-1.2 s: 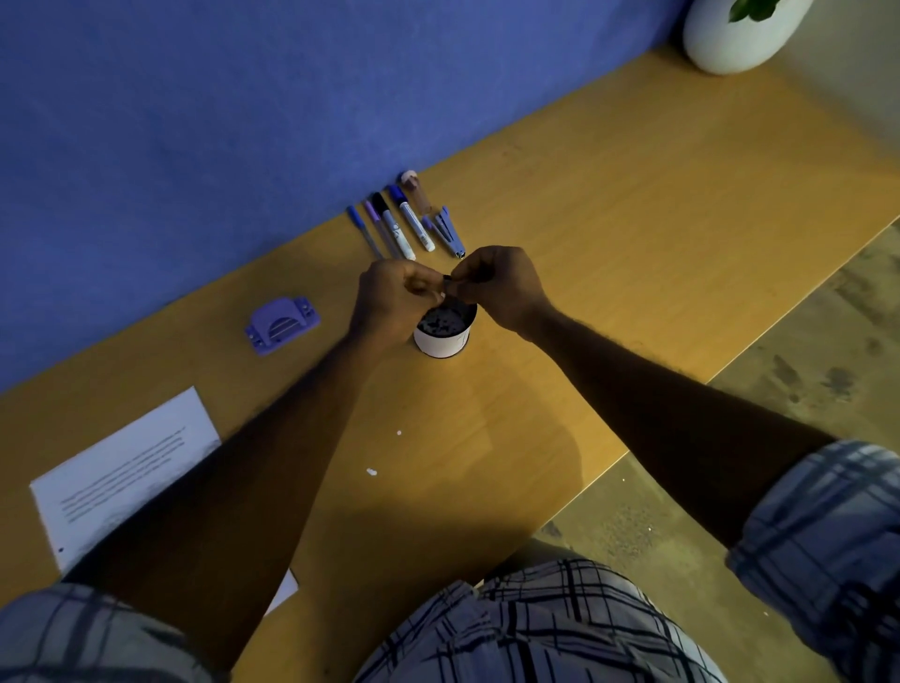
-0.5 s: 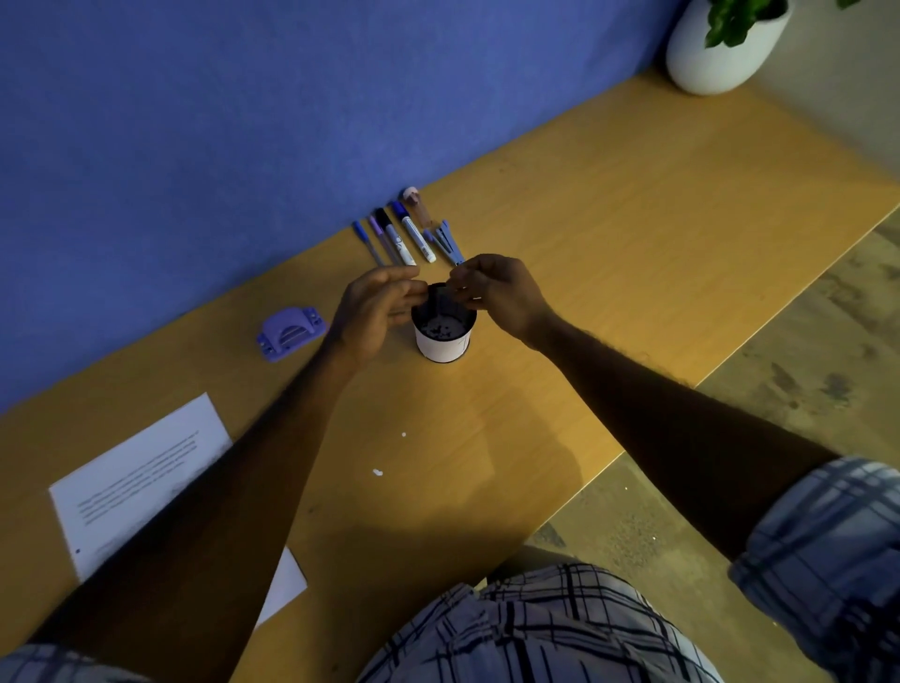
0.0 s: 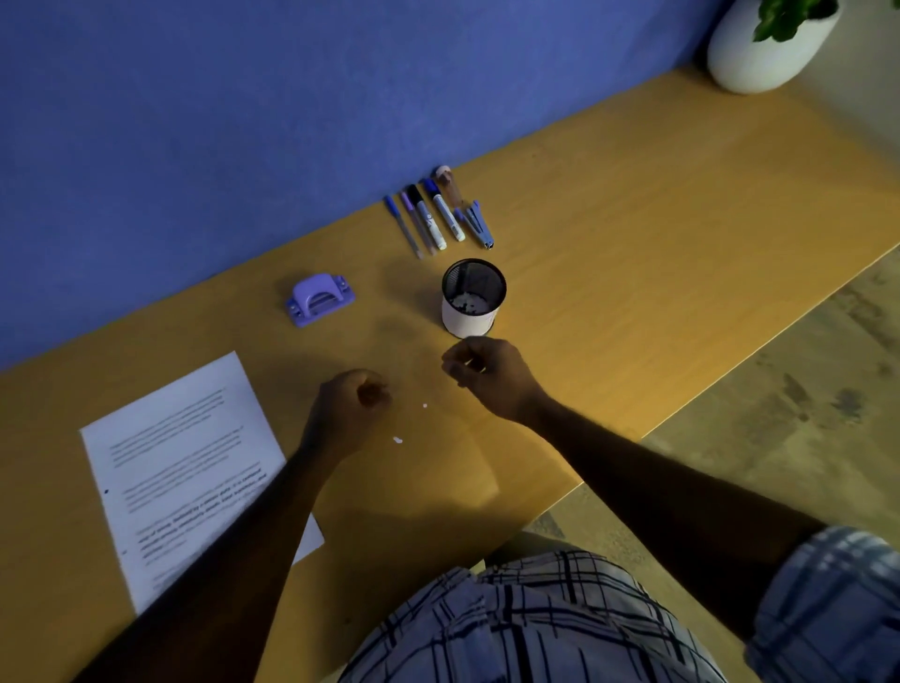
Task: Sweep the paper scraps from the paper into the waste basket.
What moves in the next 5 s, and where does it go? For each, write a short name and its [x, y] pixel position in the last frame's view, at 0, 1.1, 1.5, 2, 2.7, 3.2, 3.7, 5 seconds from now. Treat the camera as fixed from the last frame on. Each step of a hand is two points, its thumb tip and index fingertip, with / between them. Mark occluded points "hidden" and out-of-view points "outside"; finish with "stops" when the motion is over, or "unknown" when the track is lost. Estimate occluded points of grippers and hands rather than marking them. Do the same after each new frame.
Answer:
tiny white paper scrap: [395, 439] hidden hidden [379, 378] [456, 267] hidden hidden hidden
left hand: [391, 394]/[387, 385] [401, 438]/[389, 446] [399, 435]/[388, 441] [379, 375]/[379, 390] [455, 260]/[452, 263] [467, 287]/[469, 258] [462, 286]/[468, 257] [374, 426]/[372, 414]
right hand: [448, 364]/[447, 366] [425, 409]/[430, 400] [429, 403]/[427, 403] [446, 386]/[447, 397] [498, 269]/[487, 268] [504, 269]/[497, 259] [502, 274]/[495, 261] [396, 449]/[402, 434]

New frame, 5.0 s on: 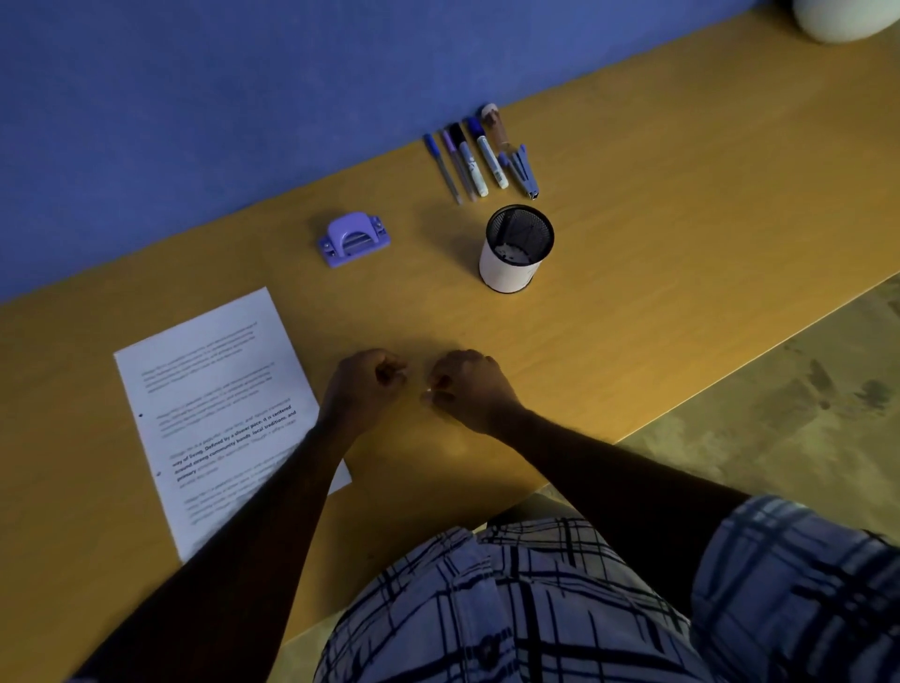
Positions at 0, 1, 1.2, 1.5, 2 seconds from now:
left hand: [405, 373]/[402, 361] [410, 373]/[409, 365] [428, 351]/[427, 347] [441, 317]/[439, 313] [421, 319]/[421, 315]
right hand: [426, 396]/[433, 383] [479, 322]/[488, 336] [515, 259]/[518, 271] [539, 222]/[532, 225] [541, 225]/[526, 220]

